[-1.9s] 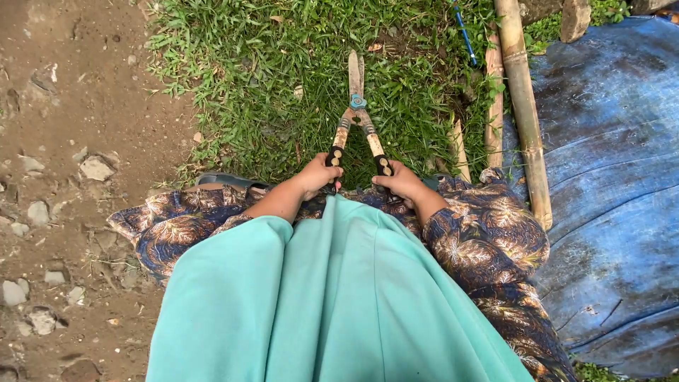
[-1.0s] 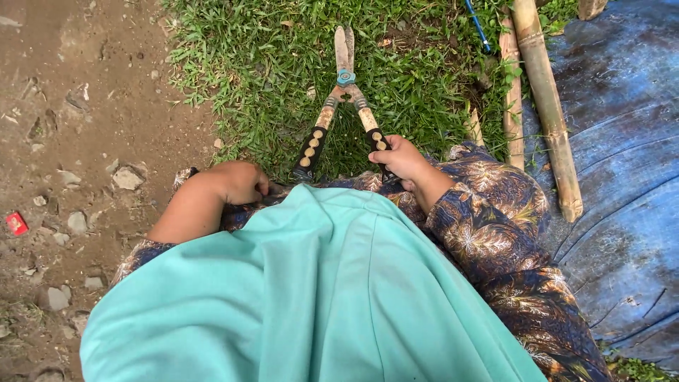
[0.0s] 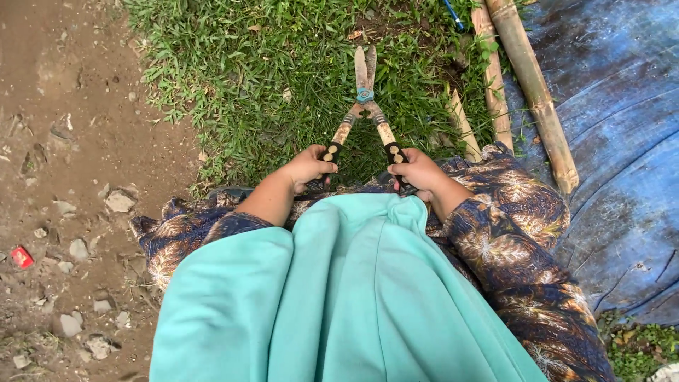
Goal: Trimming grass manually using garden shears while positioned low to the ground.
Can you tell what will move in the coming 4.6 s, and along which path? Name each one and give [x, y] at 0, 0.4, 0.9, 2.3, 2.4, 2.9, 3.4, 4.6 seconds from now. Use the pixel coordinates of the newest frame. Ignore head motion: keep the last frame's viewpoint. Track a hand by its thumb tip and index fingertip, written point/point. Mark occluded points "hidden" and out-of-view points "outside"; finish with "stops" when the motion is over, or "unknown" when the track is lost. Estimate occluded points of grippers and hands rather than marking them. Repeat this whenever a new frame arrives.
garden shears with blue pivot knob: [365, 103] [391, 129] [396, 116] [400, 121] [390, 125] [405, 117] [398, 113] [393, 105]
left hand: [336, 168]/[325, 152] [335, 178]/[334, 162] [358, 169]/[351, 154] [338, 181]/[332, 156] [316, 182]/[316, 156] [354, 177]/[350, 155] [349, 168]/[342, 147] [346, 157]/[337, 136]
right hand: [390, 168]/[394, 159] [439, 189]/[437, 180] [428, 178]/[429, 166] [437, 203]/[442, 183] [440, 209]/[440, 187] [433, 188]/[438, 170] [440, 179]/[445, 162] [421, 170]/[430, 156]

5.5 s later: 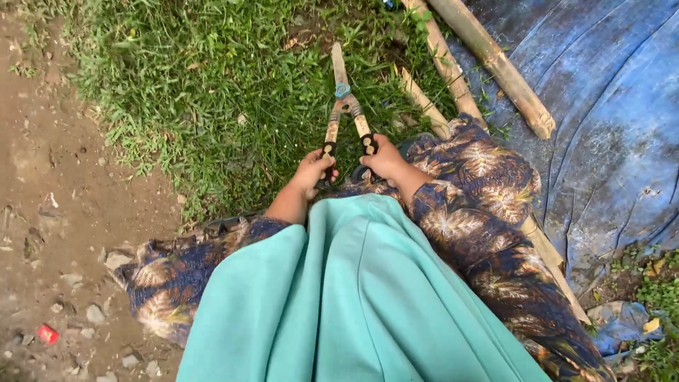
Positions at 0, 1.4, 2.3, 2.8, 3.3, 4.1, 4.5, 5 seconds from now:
garden shears with blue pivot knob: [345, 100] [278, 116] [290, 142] [278, 135] [270, 140] [274, 148] [279, 149] [275, 159]
left hand: [333, 158]/[326, 153] [299, 177]/[295, 174] [297, 225]/[296, 214] [308, 198]/[304, 192] [295, 203]/[290, 196] [302, 204]/[297, 198] [293, 212]/[292, 204] [307, 213]/[310, 210]
right hand: [364, 159]/[376, 139] [325, 170]/[326, 138] [390, 157]/[370, 132] [356, 155]/[339, 130] [344, 173]/[335, 145] [327, 197]/[326, 165] [352, 188]/[347, 158] [337, 206]/[334, 171]

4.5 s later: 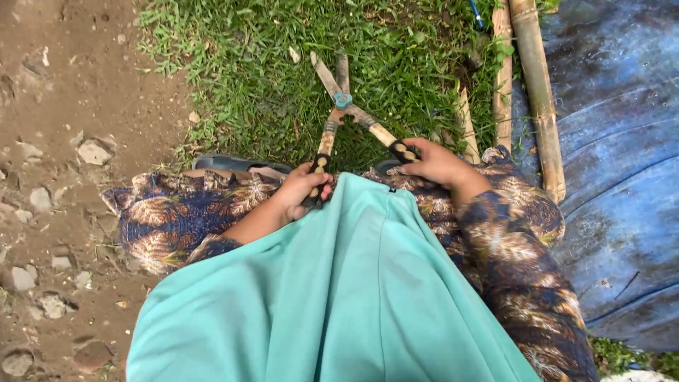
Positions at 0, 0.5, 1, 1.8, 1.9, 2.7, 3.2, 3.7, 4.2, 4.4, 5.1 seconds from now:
garden shears with blue pivot knob: [343, 107] [338, 115] [338, 112] [329, 90] [332, 96] [337, 103] [329, 92] [331, 97] [329, 99] [331, 98] [345, 84]
left hand: [328, 176]/[325, 167] [348, 182]/[348, 179] [325, 179]/[325, 172] [322, 154]/[321, 146] [316, 161]/[315, 152] [322, 167]/[320, 158] [331, 152]/[325, 143] [330, 157]/[326, 147] [337, 165]/[331, 157] [339, 163]/[334, 157] [341, 173]/[337, 157]
right hand: [402, 174]/[404, 144] [386, 186]/[390, 151] [410, 174]/[405, 145] [369, 165]/[375, 131] [393, 163]/[393, 130] [404, 173]/[401, 140] [357, 170]/[364, 137] [361, 171]/[366, 141] [364, 164]/[375, 151] [364, 168]/[369, 154] [400, 165]/[401, 141]

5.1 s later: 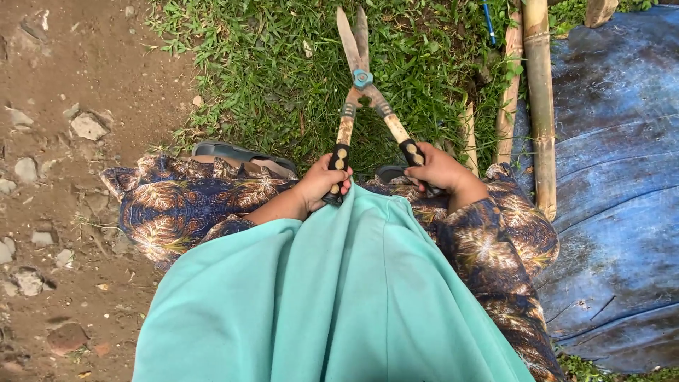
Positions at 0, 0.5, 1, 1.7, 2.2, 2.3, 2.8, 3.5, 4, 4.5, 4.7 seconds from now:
garden shears with blue pivot knob: [363, 88] [373, 98] [347, 108] [343, 104] [338, 96] [337, 98] [334, 100] [338, 98] [338, 98] [339, 100] [336, 94]
left hand: [348, 176]/[345, 159] [346, 183]/[345, 168] [338, 178]/[336, 169] [346, 170]/[342, 162] [338, 164]/[337, 158] [341, 162]/[339, 156] [336, 165]/[333, 157] [343, 164]/[337, 158] [343, 163]/[338, 157] [346, 161]/[340, 155] [334, 131]/[336, 135]
right hand: [408, 175]/[411, 151] [436, 183]/[432, 157] [407, 181]/[403, 161] [375, 178]/[386, 160] [380, 171]/[388, 148] [358, 175]/[370, 156] [353, 176]/[366, 155] [370, 178]/[379, 144] [363, 178]/[374, 145] [368, 178]/[374, 148] [359, 175]/[369, 146]

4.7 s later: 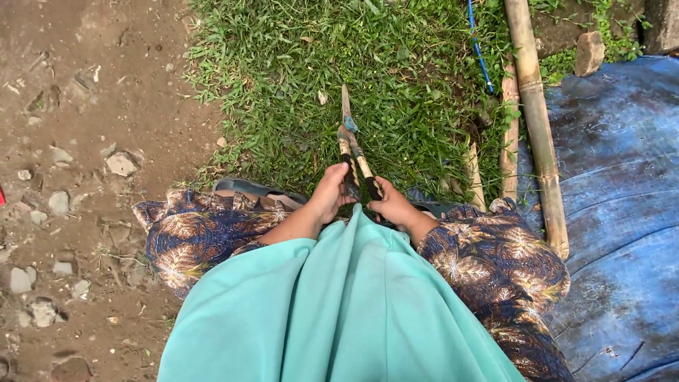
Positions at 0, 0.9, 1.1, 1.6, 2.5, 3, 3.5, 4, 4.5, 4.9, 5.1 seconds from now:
garden shears with blue pivot knob: [348, 132] [354, 116] [354, 114] [364, 120] [369, 130] [364, 129] [354, 130] [353, 132] [370, 111] [374, 136] [373, 134]
left hand: [345, 164]/[347, 168] [373, 174]/[376, 181] [372, 172]/[375, 179] [374, 179]/[364, 179] [378, 171]/[361, 162] [380, 181]/[377, 185] [374, 176]/[369, 179] [374, 189]/[367, 187] [365, 168]/[360, 175] [386, 179]/[382, 166] [381, 175]/[378, 165]
right hand: [368, 205]/[377, 178] [369, 191]/[372, 178] [371, 188]/[368, 178] [422, 182]/[423, 163] [379, 195]/[380, 197] [391, 184]/[396, 168] [403, 204]/[404, 188] [399, 203]/[404, 188] [382, 187]/[377, 182] [392, 201]/[398, 181] [402, 198]/[409, 186]

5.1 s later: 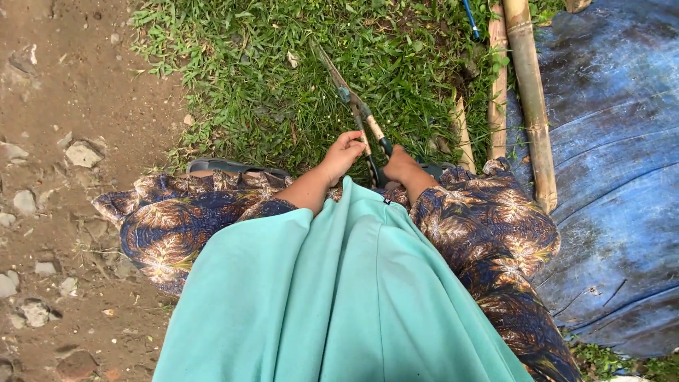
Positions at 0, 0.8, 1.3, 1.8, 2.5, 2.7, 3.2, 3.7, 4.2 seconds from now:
garden shears with blue pivot knob: [351, 101] [347, 81] [354, 30] outside [375, 62] [361, 76] [360, 75] [352, 76] [355, 61]
left hand: [364, 145]/[360, 134] [350, 152]/[340, 145] [355, 146]/[342, 129] [304, 112]/[296, 98] [329, 148]/[320, 131] [329, 160]/[318, 145] [334, 149]/[327, 140] [347, 146]/[336, 140] [346, 137]/[334, 128]
right hand: [387, 168]/[395, 154] [377, 159]/[377, 155] [383, 137]/[385, 128] [382, 67]/[379, 48] [416, 151]/[419, 131] [416, 153]/[414, 136] [415, 143]/[411, 129] [375, 147]/[379, 133] [376, 136]/[379, 123]

